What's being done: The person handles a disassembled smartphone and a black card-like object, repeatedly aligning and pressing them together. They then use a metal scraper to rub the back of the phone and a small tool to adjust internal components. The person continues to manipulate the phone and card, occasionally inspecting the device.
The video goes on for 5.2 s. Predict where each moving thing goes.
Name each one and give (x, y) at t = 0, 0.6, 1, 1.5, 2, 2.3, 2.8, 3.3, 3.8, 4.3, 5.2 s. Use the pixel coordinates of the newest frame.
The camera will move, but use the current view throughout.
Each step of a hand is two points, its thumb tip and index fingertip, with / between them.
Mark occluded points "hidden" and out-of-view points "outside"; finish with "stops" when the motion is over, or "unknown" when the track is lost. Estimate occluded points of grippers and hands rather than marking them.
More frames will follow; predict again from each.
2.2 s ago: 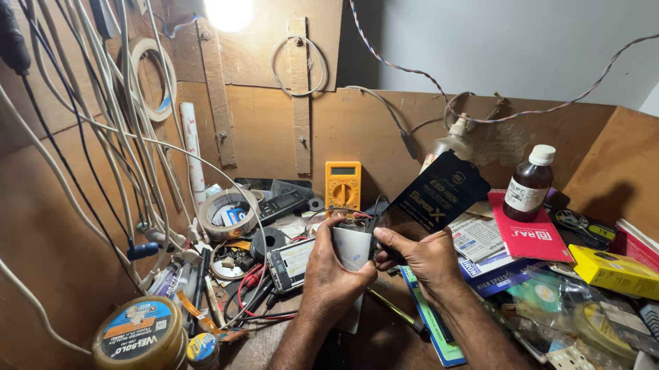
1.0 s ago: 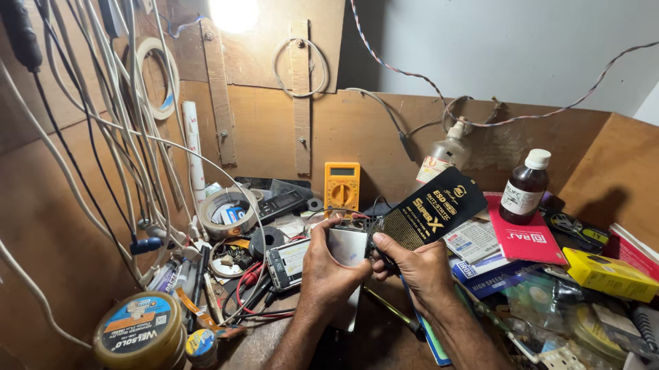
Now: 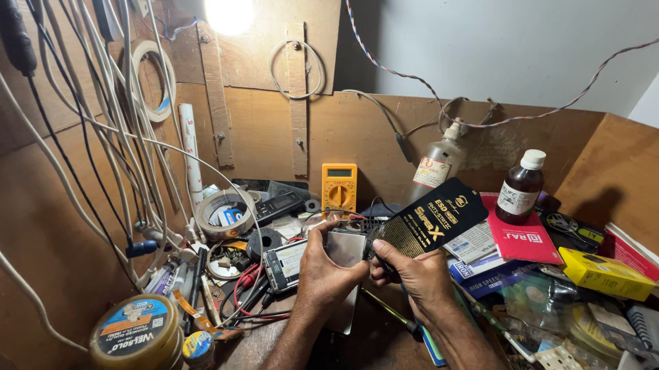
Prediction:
black card with gold Super X lettering: (427, 222) (428, 218) (429, 218) (428, 218) (420, 218) (410, 222) (416, 221) (417, 225) (421, 230) (417, 235) (426, 227)
left hand: (364, 261)/(332, 222) (364, 262)/(337, 228) (365, 265)/(338, 228) (366, 266)/(339, 229) (368, 265)/(339, 229) (362, 263)/(330, 230) (366, 267)/(329, 232) (366, 265)/(327, 232) (364, 265)/(328, 231) (363, 263)/(329, 232) (370, 269)/(340, 235)

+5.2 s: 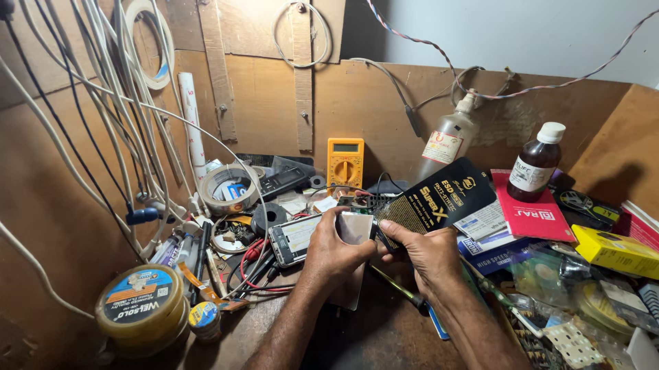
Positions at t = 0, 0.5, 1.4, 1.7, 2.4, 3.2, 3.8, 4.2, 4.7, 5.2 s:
phone display panel with orange flex cable: (352, 256) (353, 255) (356, 255) (358, 251) (344, 243) (351, 242) (357, 244) (358, 247) (358, 245) (373, 258)
black card with gold Super X lettering: (432, 202) (427, 200) (427, 202) (432, 199) (484, 188) (383, 211) (356, 214) stops
left hand: (374, 245)/(344, 211) (378, 247)/(343, 212) (377, 247)/(344, 208) (376, 241)/(347, 199) (361, 238)/(337, 201) (353, 215)/(332, 197) (344, 215)/(332, 192) (324, 203)/(330, 200) (331, 206)/(336, 209) (349, 218)/(355, 218)
right hand: (383, 223)/(389, 221) (382, 222)/(387, 222) (390, 221)/(395, 219) (395, 217)/(399, 220) (444, 194)/(442, 205) (395, 221)/(414, 216) (365, 232)/(365, 235) (366, 236)/(364, 241) (370, 229)/(366, 237) (378, 215)/(372, 230)

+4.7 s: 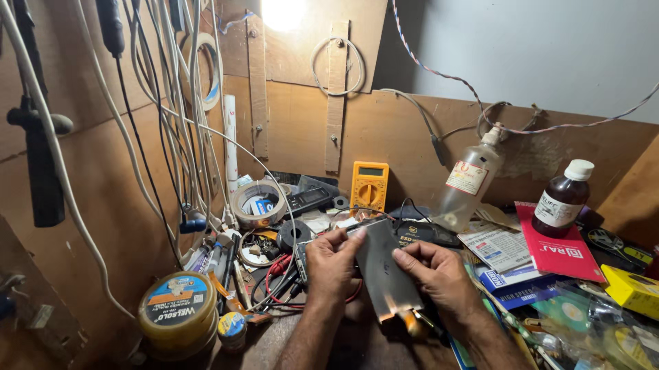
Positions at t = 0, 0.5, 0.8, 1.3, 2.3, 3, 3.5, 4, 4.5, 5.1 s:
phone display panel with orange flex cable: (386, 269) (400, 283) (396, 279) (393, 283) (384, 265) (381, 278) (395, 287) (396, 291) (393, 292) (388, 280)
small green and white cleaning brush: (492, 303) (492, 303) (492, 303) (492, 303) hidden (497, 304) (509, 280) (413, 252) (418, 260) (466, 281)
left hand: (362, 229)/(366, 231) (379, 241)/(384, 243) (372, 241)/(379, 243) (374, 241)/(377, 240) (355, 232)/(362, 238) (374, 257)/(375, 248) (396, 275)/(397, 254) (402, 284)/(406, 266) (397, 278)/(403, 264) (388, 265)/(389, 249)
right hand: (399, 254)/(394, 262) (407, 241)/(401, 256) (427, 235)/(417, 240) (408, 244)/(411, 247) (406, 249)/(399, 249) (496, 300)/(516, 301) (491, 280)/(489, 269) (411, 263)/(402, 239) (425, 270)/(419, 249) (457, 279)/(459, 262)

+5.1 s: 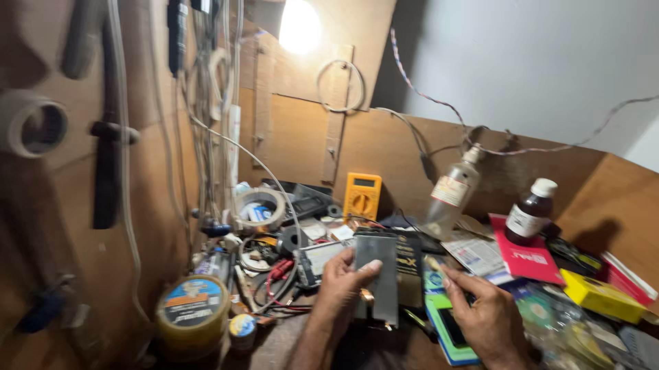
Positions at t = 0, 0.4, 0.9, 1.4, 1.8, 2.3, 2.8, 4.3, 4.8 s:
phone display panel with orange flex cable: (376, 280) (367, 271) (368, 276) (371, 282) (373, 279) (362, 268) (380, 265) (357, 292) (370, 304)
small green and white cleaning brush: (448, 277) (400, 281) (403, 269) (410, 251) (419, 254) (415, 295) (434, 283) (376, 314) (400, 317)
left hand: (376, 266)/(376, 251) (367, 257)/(370, 246) (367, 265)/(371, 249) (371, 266)/(374, 246) (376, 266)/(373, 243) (361, 252)/(348, 229) (380, 269)/(377, 250) (347, 249)/(348, 247) (371, 252)/(375, 254)
right hand: (437, 277)/(439, 262) (401, 290)/(394, 259) (403, 278)/(388, 249) (406, 258)/(401, 235) (397, 242)/(400, 255) (391, 299)/(398, 304) (403, 275)/(405, 280) (371, 327)/(367, 302) (406, 327)/(390, 293)

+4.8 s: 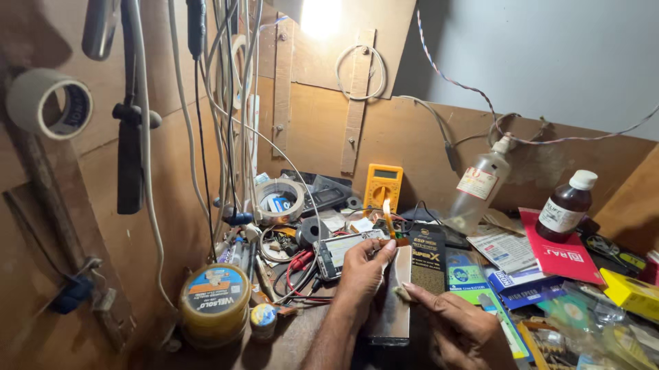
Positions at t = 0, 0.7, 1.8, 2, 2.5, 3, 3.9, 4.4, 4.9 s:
phone display panel with orange flex cable: (391, 293) (387, 294) (381, 289) (385, 291) (393, 298) (398, 309) (407, 315) (403, 311) (406, 304)
small green and white cleaning brush: (424, 305) (440, 261) (424, 301) (434, 286) (446, 271) (443, 287) (455, 279) stops
left hand: (392, 241)/(396, 243) (393, 245)/(398, 249) (386, 239)/(392, 242) (389, 242)/(395, 247) (398, 247)/(403, 252) (392, 268)/(398, 255) (395, 250)/(411, 257) (400, 263)/(405, 248) (395, 257)/(397, 236)
right hand: (429, 316)/(413, 282) (434, 262)/(433, 239) (431, 314)/(411, 281) (429, 300)/(417, 265) (435, 271)/(429, 250) (440, 287)/(437, 273) (439, 275)/(444, 266) stops

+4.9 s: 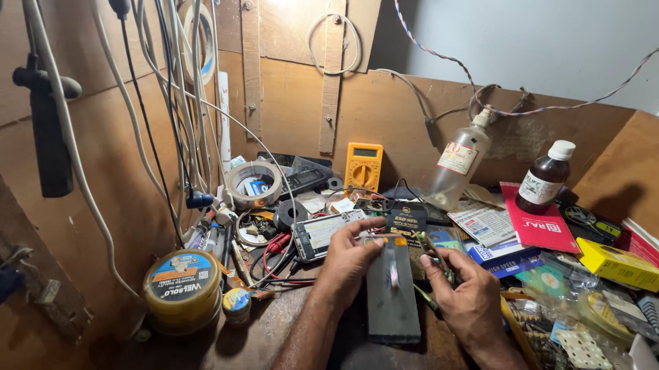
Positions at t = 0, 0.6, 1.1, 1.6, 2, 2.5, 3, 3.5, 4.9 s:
phone display panel with orange flex cable: (391, 290) (393, 253) (412, 231) (378, 219) (388, 223) (386, 228) (388, 229) (388, 232) (383, 229)
small green and white cleaning brush: (442, 264) (455, 262) (488, 257) (456, 255) (441, 260) (433, 259) (432, 259) (432, 260) (426, 260)
left hand: (381, 243)/(384, 221) (362, 218)/(366, 207) (371, 229)/(371, 227) (380, 243)/(379, 230) (391, 249)/(387, 227) (392, 255)/(388, 233) (388, 256)/(391, 233) (376, 248)/(393, 228) (396, 261)/(387, 235)
right hand: (424, 260)/(428, 256) (434, 262)/(434, 274) (478, 239)/(468, 258) (434, 255)/(431, 258) (419, 262)/(423, 265) (413, 261)/(420, 261) stops

